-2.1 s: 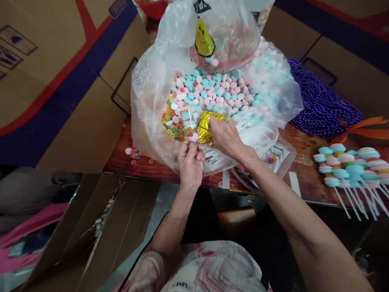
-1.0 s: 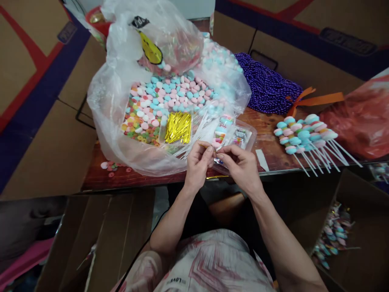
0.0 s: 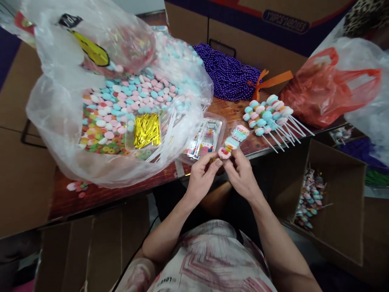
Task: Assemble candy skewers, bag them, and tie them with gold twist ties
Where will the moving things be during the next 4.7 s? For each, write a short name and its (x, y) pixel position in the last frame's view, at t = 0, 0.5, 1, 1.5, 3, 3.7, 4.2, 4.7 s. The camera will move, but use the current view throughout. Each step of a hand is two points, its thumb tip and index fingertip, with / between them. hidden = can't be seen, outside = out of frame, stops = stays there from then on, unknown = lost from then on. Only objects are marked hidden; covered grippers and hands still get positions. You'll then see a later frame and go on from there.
bagged candy skewer: (233, 142) (217, 136) (233, 138) (249, 146) hidden hidden hidden hidden
gold twist tie: (219, 161) (216, 159) (228, 156) (250, 169) hidden hidden hidden hidden
small clear printed candy bag: hidden hidden hidden hidden (227, 153) (228, 152) (219, 140) (210, 135)
left hand: (223, 159)/(223, 156) (217, 148)/(214, 156) (228, 149)/(231, 153) (252, 162)/(249, 177) (222, 146)/(223, 147) (223, 140)/(215, 148) (215, 127)/(210, 133) (202, 120)/(200, 130)
right hand: (222, 157)/(220, 157) (222, 160)/(213, 157) (231, 157)/(227, 161) (253, 173)/(246, 173) (230, 154)/(231, 161) (241, 150)/(239, 165) (277, 127)/(268, 141) (295, 118)/(293, 125)

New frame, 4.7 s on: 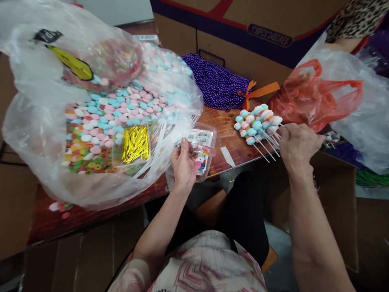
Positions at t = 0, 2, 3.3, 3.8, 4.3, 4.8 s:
pastel candy skewer: hidden (229, 165) (215, 166) (215, 166) (209, 166) (214, 166)
right hand: (283, 128)/(281, 134) (245, 178)/(241, 176) (234, 180)/(229, 183) (230, 178)/(228, 187) (221, 183)/(220, 189) (228, 178)/(226, 185)

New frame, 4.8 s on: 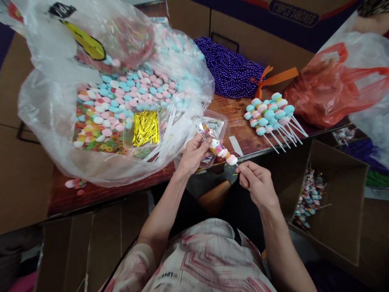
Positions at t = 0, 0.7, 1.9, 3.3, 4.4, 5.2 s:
small clear printed candy bag: (208, 136) (206, 136) (204, 135) (200, 135) (197, 140) (200, 145)
pastel candy skewer: (224, 153) (218, 152) (215, 152) (213, 151) (211, 131) (220, 134)
left hand: (214, 137)/(214, 139) (207, 132)/(211, 135) (220, 142)/(213, 138) (203, 130)/(205, 135) (211, 142)/(212, 141) (195, 135)/(195, 138)
right hand: (238, 165)/(235, 173) (230, 168)/(227, 175) (224, 169)/(219, 167) (222, 164)/(220, 173) (215, 150)/(213, 158) (223, 152)/(220, 158)

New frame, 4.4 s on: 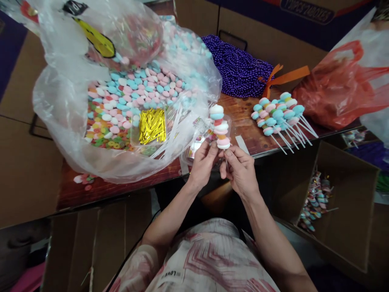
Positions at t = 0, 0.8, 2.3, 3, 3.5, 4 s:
small clear printed candy bag: (205, 139) (208, 144) (204, 141) (203, 136) (205, 136) (207, 131)
pastel candy skewer: (221, 130) (229, 133) (221, 155) (219, 153) (223, 152) (215, 152)
left hand: (220, 141)/(221, 141) (203, 134)/(203, 137) (205, 130)/(203, 135) (211, 134)/(206, 136) (213, 136)/(208, 137) (209, 133)/(209, 135)
right hand: (224, 150)/(221, 157) (232, 151)/(228, 158) (235, 169)/(232, 171) (231, 168)/(226, 170) (237, 165)/(230, 164) (224, 166)/(223, 173)

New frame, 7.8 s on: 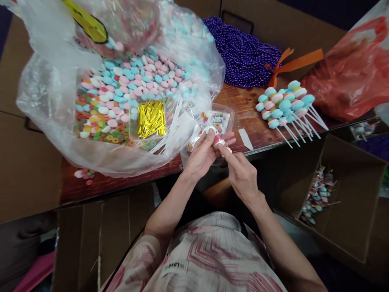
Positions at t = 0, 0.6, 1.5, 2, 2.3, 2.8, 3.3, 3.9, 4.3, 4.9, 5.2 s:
small clear printed candy bag: (204, 124) (203, 123) (203, 122) (202, 119) (204, 122) (203, 122) (202, 122) (199, 125) (196, 122) (197, 127) (200, 129)
pastel candy skewer: (219, 142) (217, 140) (219, 140) (217, 140) (216, 142) (217, 139) (217, 142) (215, 143) (220, 150) (221, 122) (228, 120)
left hand: (217, 127)/(220, 131) (220, 130)/(221, 134) (219, 130)/(223, 135) (215, 129)/(222, 127) (219, 131)/(225, 132) (208, 122)/(214, 124) (208, 122)/(213, 126) (204, 120)/(206, 124) (194, 114)/(197, 117) (213, 123)/(213, 126) (218, 128)/(215, 128)
right hand: (229, 158)/(217, 146) (228, 158)/(215, 142) (225, 157)/(212, 144) (222, 159)/(219, 140) (222, 158)/(216, 141) (225, 155)/(220, 142) (225, 155)/(225, 162) (224, 156)/(224, 163) (231, 163)/(232, 170) (224, 145)/(222, 145) (227, 144)/(227, 145)

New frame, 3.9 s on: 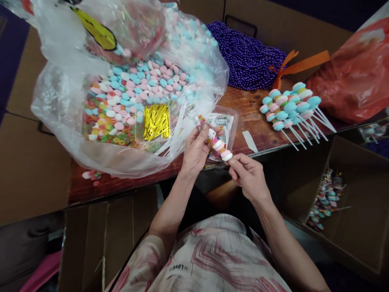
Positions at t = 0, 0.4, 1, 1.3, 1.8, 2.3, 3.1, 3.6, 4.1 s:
small clear printed candy bag: (204, 127) (200, 125) (202, 130) (204, 131) (240, 150) (211, 138) (213, 142) (206, 137) (218, 141)
pastel candy skewer: (219, 146) (225, 152) (226, 125) (233, 123) (240, 113) (235, 116) (246, 120) (271, 119) (256, 136)
left hand: (209, 123)/(210, 127) (199, 117)/(202, 119) (218, 126)/(217, 129) (222, 131)/(219, 131) (233, 139)/(232, 138) (212, 132)/(207, 137) (209, 132)/(208, 141) (197, 124)/(198, 134) (216, 131)/(215, 138)
right hand: (229, 158)/(229, 166) (236, 166)/(237, 173) (229, 148)/(227, 148) (232, 147)/(232, 148) (228, 138)/(236, 139) (226, 141)/(232, 135) (233, 136)/(239, 156) (248, 139)/(242, 144) (219, 150)/(219, 146)

